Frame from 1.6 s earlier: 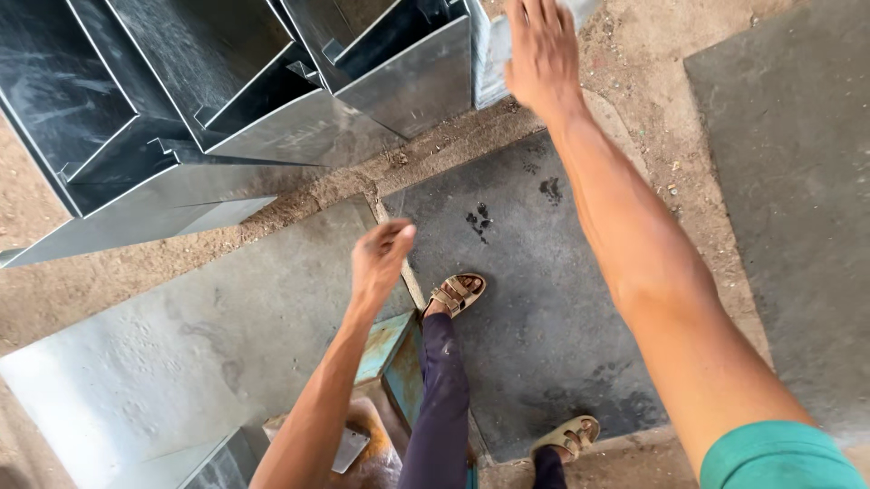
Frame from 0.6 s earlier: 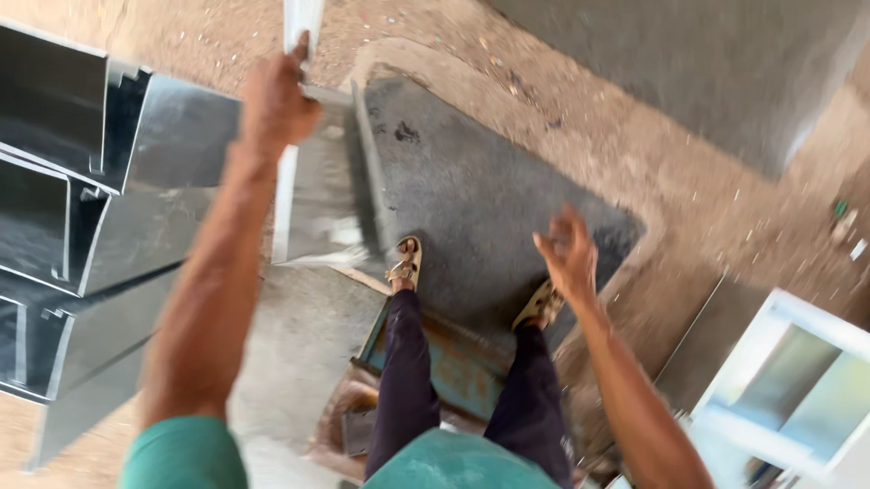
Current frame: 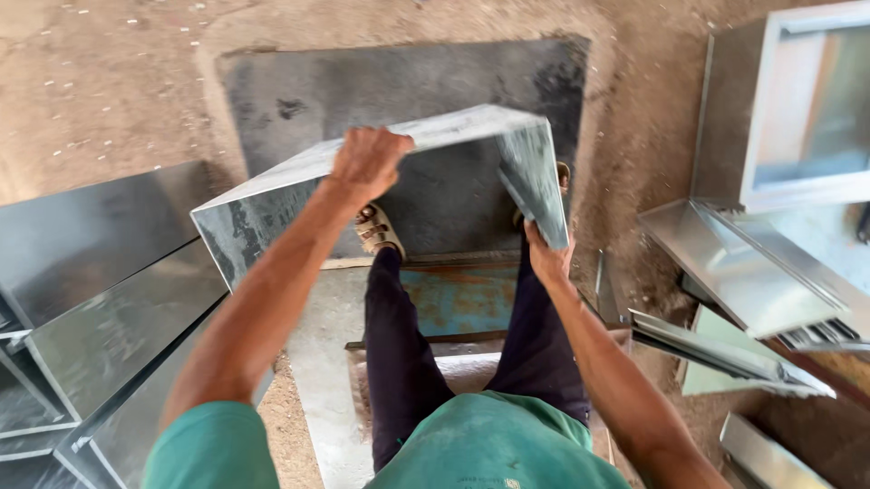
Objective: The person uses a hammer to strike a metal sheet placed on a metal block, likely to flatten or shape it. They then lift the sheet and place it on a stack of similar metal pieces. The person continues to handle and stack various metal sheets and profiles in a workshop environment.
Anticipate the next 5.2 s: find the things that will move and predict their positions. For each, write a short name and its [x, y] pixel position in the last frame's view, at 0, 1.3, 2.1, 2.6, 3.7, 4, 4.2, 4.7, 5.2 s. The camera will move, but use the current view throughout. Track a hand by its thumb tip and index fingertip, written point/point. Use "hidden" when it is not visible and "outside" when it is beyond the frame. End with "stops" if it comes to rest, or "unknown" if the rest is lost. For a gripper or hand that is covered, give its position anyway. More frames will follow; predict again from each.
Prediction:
large U-shaped mottled galvanized sheet: [387, 147] outside outside outside [447, 178] [455, 168] [448, 178] [383, 99] outside
left hand: [391, 165]/[403, 148] outside outside outside [385, 167]/[398, 165] [388, 185]/[404, 173] [372, 185]/[387, 169] [273, 96]/[283, 90] outside
right hand: [528, 217]/[537, 212] [124, 126]/[160, 106] outside [0, 65]/[8, 57] [493, 346]/[524, 344] [490, 358]/[513, 354] [521, 343]/[555, 343] [495, 241]/[496, 245] outside

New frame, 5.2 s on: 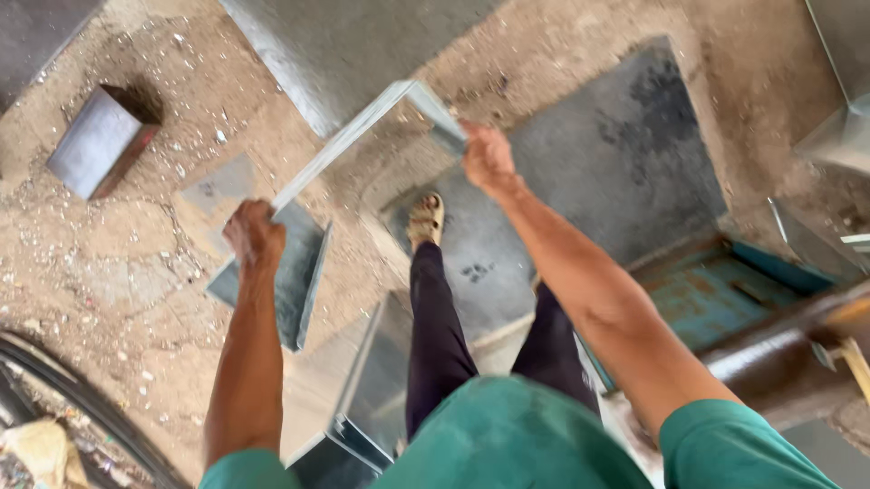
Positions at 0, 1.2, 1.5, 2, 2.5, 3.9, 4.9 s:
large U-shaped mottled galvanized sheet: [337, 149] [367, 170] stops
left hand: [270, 227]/[272, 219] [533, 296]/[530, 281] [631, 464]/[636, 447] [671, 442]/[673, 429] [701, 479]/[696, 467] outside outside
right hand: [469, 143]/[456, 123] [585, 406]/[584, 398] outside outside outside outside outside

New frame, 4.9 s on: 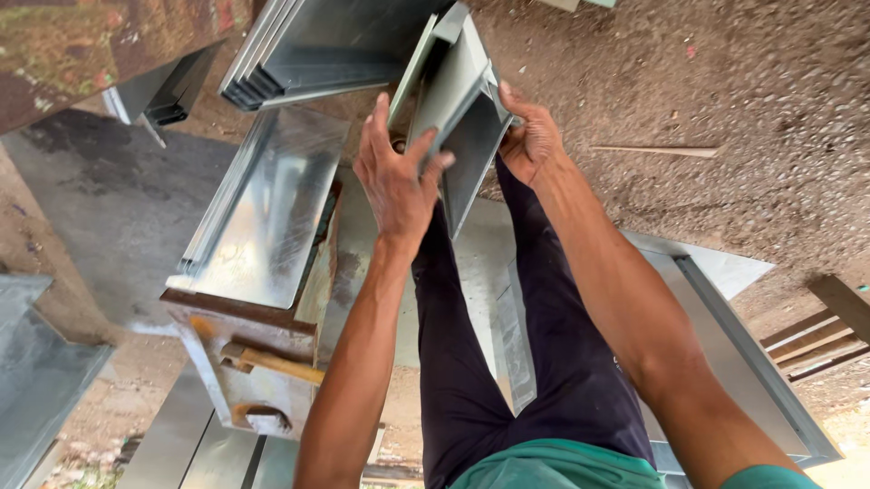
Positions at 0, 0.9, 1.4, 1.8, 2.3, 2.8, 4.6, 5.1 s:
small whitish flanged metal panel: [449, 88] [440, 92] [350, 265] [324, 355] [385, 280] [403, 250] [402, 290] [402, 290]
small gray metal panel: [476, 156] [493, 150] [440, 114] [388, 103] stops
stack of nested flanged metal panels: [319, 48] [319, 48] [319, 48] hidden hidden hidden [326, 101] [326, 116]
left hand: [451, 157]/[432, 136] [421, 169]/[422, 149] [355, 391]/[343, 374] [373, 385]/[374, 369] [398, 323]/[394, 323] [442, 307]/[433, 294] [295, 135]/[270, 127] [290, 159]/[259, 138]
right hand: [503, 92]/[495, 90] [534, 123]/[525, 114] [468, 66]/[459, 62] [409, 212]/[424, 211] [465, 223]/[448, 243] [490, 217]/[490, 227] unknown

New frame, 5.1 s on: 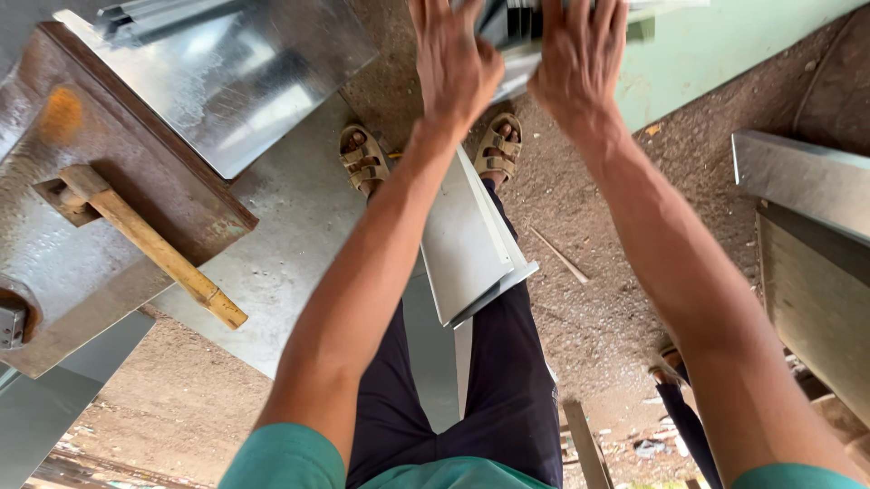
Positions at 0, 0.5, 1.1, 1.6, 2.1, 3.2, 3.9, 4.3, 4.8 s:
small whitish flanged metal panel: [472, 242] [472, 242] [472, 242] [472, 242] [472, 242] [290, 112] [244, 100] stops
small whitish flanged metal panel: hidden hidden [551, 92] [374, 194] [441, 209] [311, 117] [248, 54] stops
stack of nested flanged metal panels: [523, 27] [573, 82] [570, 150] [558, 99] [507, 12] stops
left hand: [461, 30]/outside [462, 76]/[476, 29] [492, 116]/[503, 114] [326, 287]/[329, 283] [443, 309]/[431, 294] [277, 182]/[272, 169] [180, 302]/[171, 278] [182, 488]/[182, 470] outside

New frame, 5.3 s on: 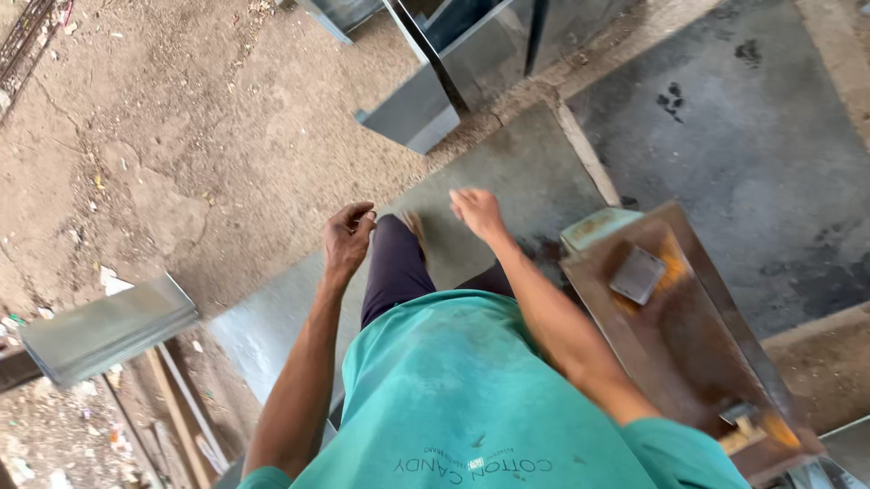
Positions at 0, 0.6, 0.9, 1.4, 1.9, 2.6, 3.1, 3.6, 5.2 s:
large U-shaped smooth metal sheet: [401, 95] [357, 60] [371, 95] [487, 116] [658, 70] outside outside outside outside
left hand: [372, 213]/[371, 203] outside outside/[340, 8] [431, 0]/[457, 18] outside outside outside outside outside
right hand: [456, 193]/[456, 204] [399, 116]/[414, 110] [433, 128]/[441, 120] [733, 112]/[747, 76] outside outside outside outside outside

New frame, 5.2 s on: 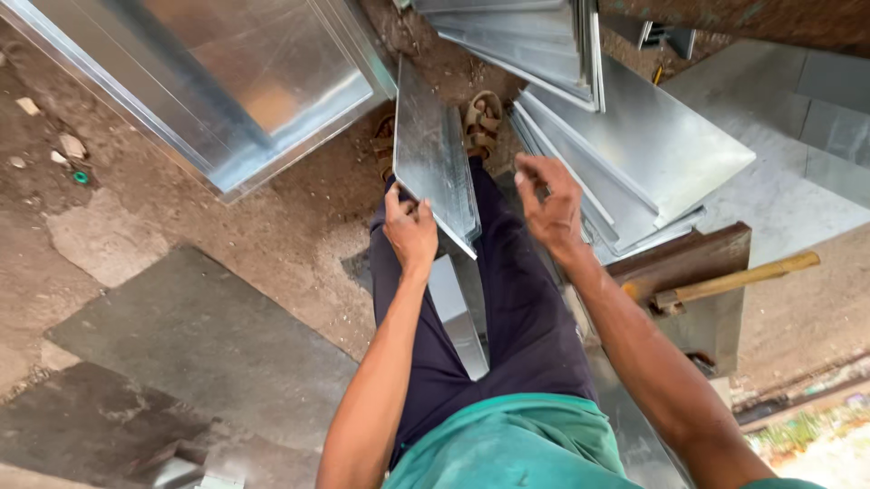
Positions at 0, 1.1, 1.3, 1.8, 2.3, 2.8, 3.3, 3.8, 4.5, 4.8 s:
bunch of gray and green flanged panels: [517, 41] [459, 37] [387, 41] [369, 36] [372, 37] [377, 41] [367, 40] [369, 31] [356, 36] [381, 32]
left hand: [425, 202]/[400, 181] outside [339, 16]/outside [354, 46]/[362, 35] [383, 57]/[363, 34] [406, 36]/[394, 45] [398, 52]/[388, 56] [398, 52]/[388, 55] [388, 54]/[374, 51] [415, 45]/[399, 43]
right hand: [521, 175]/[521, 157] [547, 133]/[567, 108] [536, 107]/[570, 74] [498, 76]/[555, 27] outside [477, 55]/[499, 8] [514, 4]/outside [480, 19]/outside [411, 25]/[417, 33] outside/[443, 15]

